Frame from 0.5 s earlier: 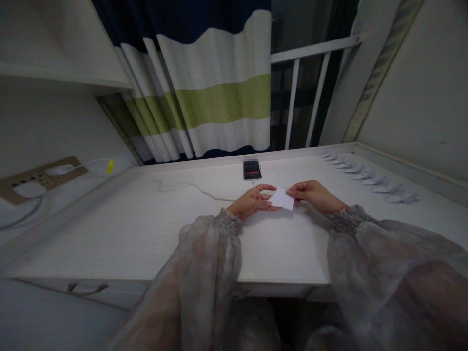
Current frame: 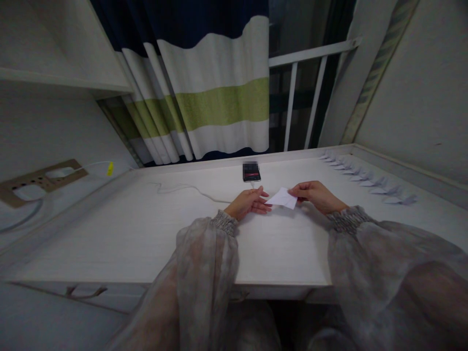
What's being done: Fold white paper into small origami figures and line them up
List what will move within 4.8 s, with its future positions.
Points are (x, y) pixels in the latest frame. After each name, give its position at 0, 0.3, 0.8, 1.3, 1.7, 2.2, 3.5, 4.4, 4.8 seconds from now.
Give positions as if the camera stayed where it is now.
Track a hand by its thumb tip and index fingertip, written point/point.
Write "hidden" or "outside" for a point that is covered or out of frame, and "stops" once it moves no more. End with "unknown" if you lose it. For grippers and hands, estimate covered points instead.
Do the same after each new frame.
folded white paper: (282, 199) (283, 200) (283, 198) (282, 197) (283, 195) (281, 201) (275, 209) stops
left hand: (264, 188)/(268, 197) (272, 205)/(268, 205) (269, 201)/(268, 205) (267, 199)/(267, 203) (263, 197)/(266, 201) (276, 202)/(274, 203) (258, 214)/(270, 215) (272, 214)/(275, 219) (273, 211)/(273, 212)
right hand: (286, 192)/(291, 197) (286, 193)/(291, 197) (286, 192)/(292, 196) (287, 192)/(292, 196) (288, 190)/(294, 195) (282, 193)/(288, 200) (287, 210)/(282, 215) (285, 212)/(280, 217) (284, 214)/(278, 218)

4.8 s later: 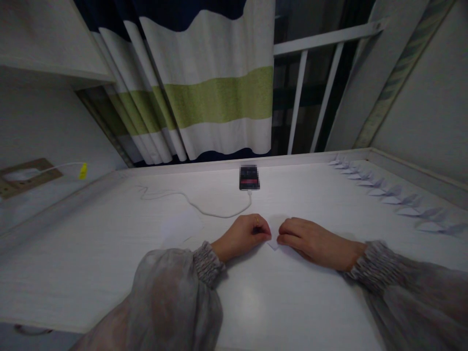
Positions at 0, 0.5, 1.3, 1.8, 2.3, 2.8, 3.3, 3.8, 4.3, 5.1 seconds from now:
right hand: (285, 242)/(277, 245) (279, 247)/(274, 248) (273, 239)/(273, 245) (272, 235)/(274, 241) (273, 234)/(271, 238) (273, 233)/(272, 238) (280, 234)/(282, 240) (283, 234)/(286, 241) (281, 233)/(283, 241) (287, 232)/(293, 241)

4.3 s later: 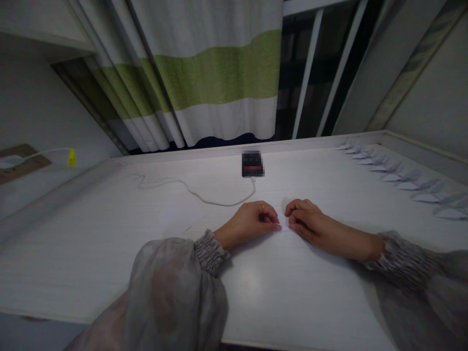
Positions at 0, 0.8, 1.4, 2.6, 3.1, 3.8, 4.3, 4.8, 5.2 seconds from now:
left hand: (281, 229)/(278, 225) (282, 227)/(277, 225) (282, 226)/(277, 225) (282, 229)/(279, 225) (282, 232)/(280, 226) (274, 233)/(278, 222) (288, 233)/(278, 220) (274, 235)/(277, 219) (277, 235)/(279, 230)
right hand: (290, 223)/(292, 231) (297, 222)/(302, 231) (295, 225)/(296, 231) (281, 226)/(293, 227) (289, 228)/(290, 227) (300, 229)/(295, 229) (300, 230)/(296, 230) (300, 230)/(297, 230) (296, 226)/(281, 227)

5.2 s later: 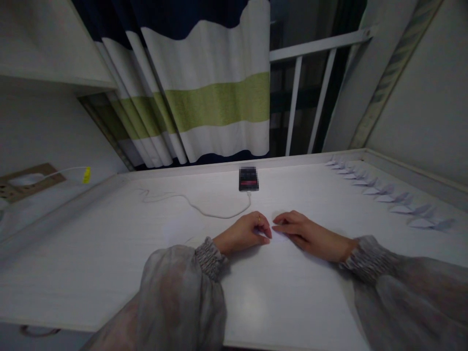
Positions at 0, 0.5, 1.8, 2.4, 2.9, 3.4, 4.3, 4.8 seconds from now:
folded white paper: (276, 236) (270, 236) (268, 242) stops
left hand: (269, 243)/(271, 238) (259, 230)/(270, 234) (267, 243)/(276, 243) (266, 247)/(268, 242) (268, 243)/(266, 243) (271, 248)/(267, 241) (268, 250)/(266, 245) (268, 251)/(267, 242)
right hand: (285, 234)/(272, 235) (289, 247)/(273, 242) (279, 241)/(277, 247) (274, 236)/(271, 240) (275, 237)/(272, 239) (274, 236)/(272, 239) stops

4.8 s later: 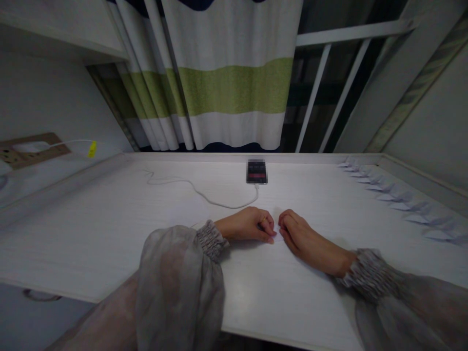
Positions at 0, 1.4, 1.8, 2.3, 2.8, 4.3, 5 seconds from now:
left hand: (274, 245)/(273, 236) (274, 244)/(283, 243) (273, 245)/(281, 243) (274, 246)/(280, 244) (273, 244)/(278, 246) (271, 248)/(276, 236) (268, 248)/(275, 233)

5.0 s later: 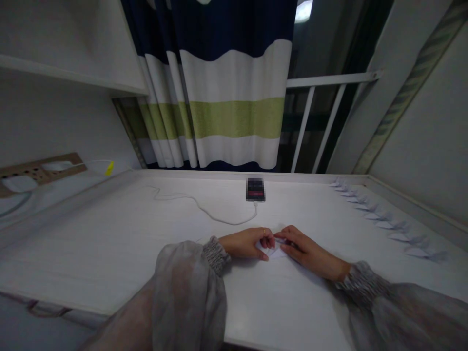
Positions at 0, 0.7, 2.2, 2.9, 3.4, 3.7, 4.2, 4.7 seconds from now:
folded white paper: (273, 250) (274, 237) (268, 228) (269, 235) (270, 235) (271, 238) stops
left hand: (267, 263)/(274, 249) (279, 247)/(272, 228) (266, 233)/(265, 227) (267, 234)/(263, 226) (267, 236)/(264, 230) (267, 236)/(264, 229) (267, 236)/(266, 230) (267, 235)/(266, 234)
right hand: (282, 247)/(271, 243) (277, 243)/(267, 228) (273, 232)/(269, 222) (277, 231)/(272, 229) (273, 232)/(272, 231) (275, 233)/(273, 231) (276, 233)/(271, 230) (276, 234)/(272, 236)

